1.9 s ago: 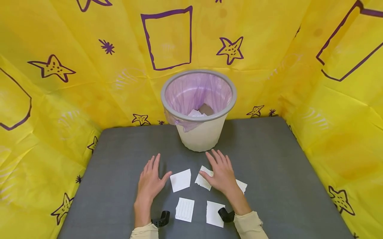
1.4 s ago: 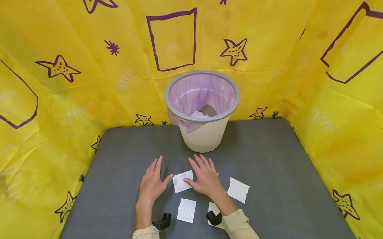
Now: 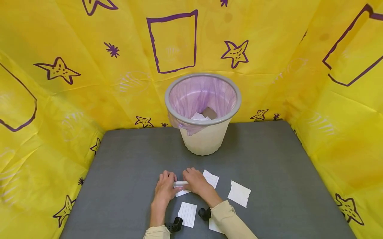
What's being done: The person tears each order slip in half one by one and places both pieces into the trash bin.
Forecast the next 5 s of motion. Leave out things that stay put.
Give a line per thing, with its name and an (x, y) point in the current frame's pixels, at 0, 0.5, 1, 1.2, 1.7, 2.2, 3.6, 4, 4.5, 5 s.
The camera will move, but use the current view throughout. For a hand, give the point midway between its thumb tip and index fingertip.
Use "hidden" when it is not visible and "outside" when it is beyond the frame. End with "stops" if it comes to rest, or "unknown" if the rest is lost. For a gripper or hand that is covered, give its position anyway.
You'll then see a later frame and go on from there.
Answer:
white paper order slip: (181, 187) (183, 185) (188, 167) (192, 164) (193, 166) (196, 166) (226, 159) (231, 157) (237, 156) (245, 146)
torn half of white order slip: hidden hidden hidden hidden hidden hidden (166, 165) (167, 163) (165, 158) (158, 141)
left hand: (175, 187) (177, 181) (181, 161) (185, 158) (185, 158) (186, 158) (158, 159) (161, 156) (159, 151) (152, 136)
right hand: (181, 186) (181, 178) (187, 161) (191, 156) (193, 156) (195, 155) (223, 151) (228, 151) (235, 150) (243, 141)

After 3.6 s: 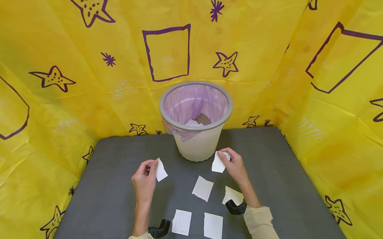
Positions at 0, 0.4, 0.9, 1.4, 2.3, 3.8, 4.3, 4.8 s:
white paper order slip: (220, 163) (224, 161) (230, 160) (238, 150) (250, 111) hidden hidden hidden
torn half of white order slip: (160, 170) (162, 168) (160, 163) (153, 147) (140, 108) hidden hidden hidden
left hand: (153, 164) (155, 161) (154, 157) (147, 142) (134, 101) (179, 83) (167, 90) (148, 104)
right hand: (216, 155) (221, 155) (228, 154) (235, 145) (246, 106) (203, 85) (226, 86) (240, 101)

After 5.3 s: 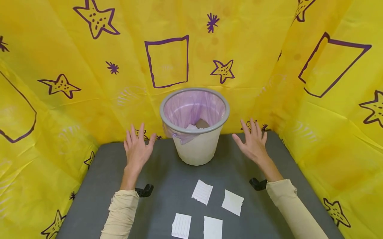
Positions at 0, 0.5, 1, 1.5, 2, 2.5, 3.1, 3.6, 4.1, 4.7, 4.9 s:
right hand: (236, 127) (234, 153) (231, 168) (224, 176) (221, 186) (218, 200) (211, 216) (212, 222) stops

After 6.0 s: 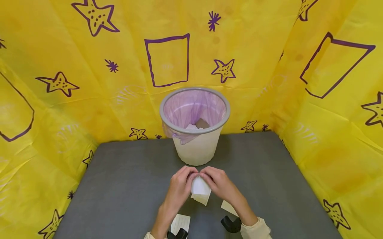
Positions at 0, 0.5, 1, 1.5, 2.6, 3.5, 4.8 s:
white paper order slip: (200, 186) (200, 178) (200, 174) (217, 165) (230, 167) (237, 147) (222, 111)
torn half of white order slip: hidden hidden hidden (178, 178) (166, 179) (152, 153) (171, 113)
left hand: (195, 176) (192, 168) (188, 166) (175, 168) (160, 171) (146, 145) (168, 103)
right hand: (198, 178) (196, 169) (198, 167) (217, 157) (232, 160) (237, 140) (221, 101)

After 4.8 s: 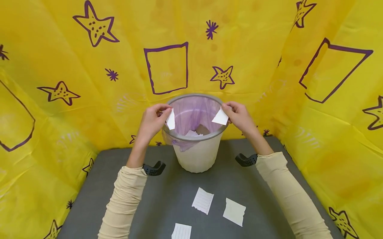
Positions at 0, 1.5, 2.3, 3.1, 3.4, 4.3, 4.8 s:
left hand: (167, 109) (165, 119) (154, 148) (158, 170) unknown
right hand: (220, 107) (212, 117) (228, 140) (236, 163) (234, 169) (228, 172) (216, 180)

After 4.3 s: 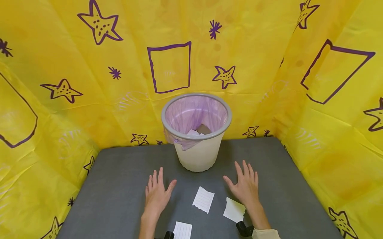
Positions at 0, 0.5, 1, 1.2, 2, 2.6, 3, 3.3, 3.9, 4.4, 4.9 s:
left hand: (166, 175) (179, 178) (189, 182) (192, 185) (196, 191) (201, 194) (200, 198) (199, 197) (200, 190) (200, 188) (201, 185)
right hand: (229, 172) (217, 179) (209, 185) (207, 190) (204, 202) (203, 200) (202, 200) (203, 194) (202, 192) (202, 189) (203, 186)

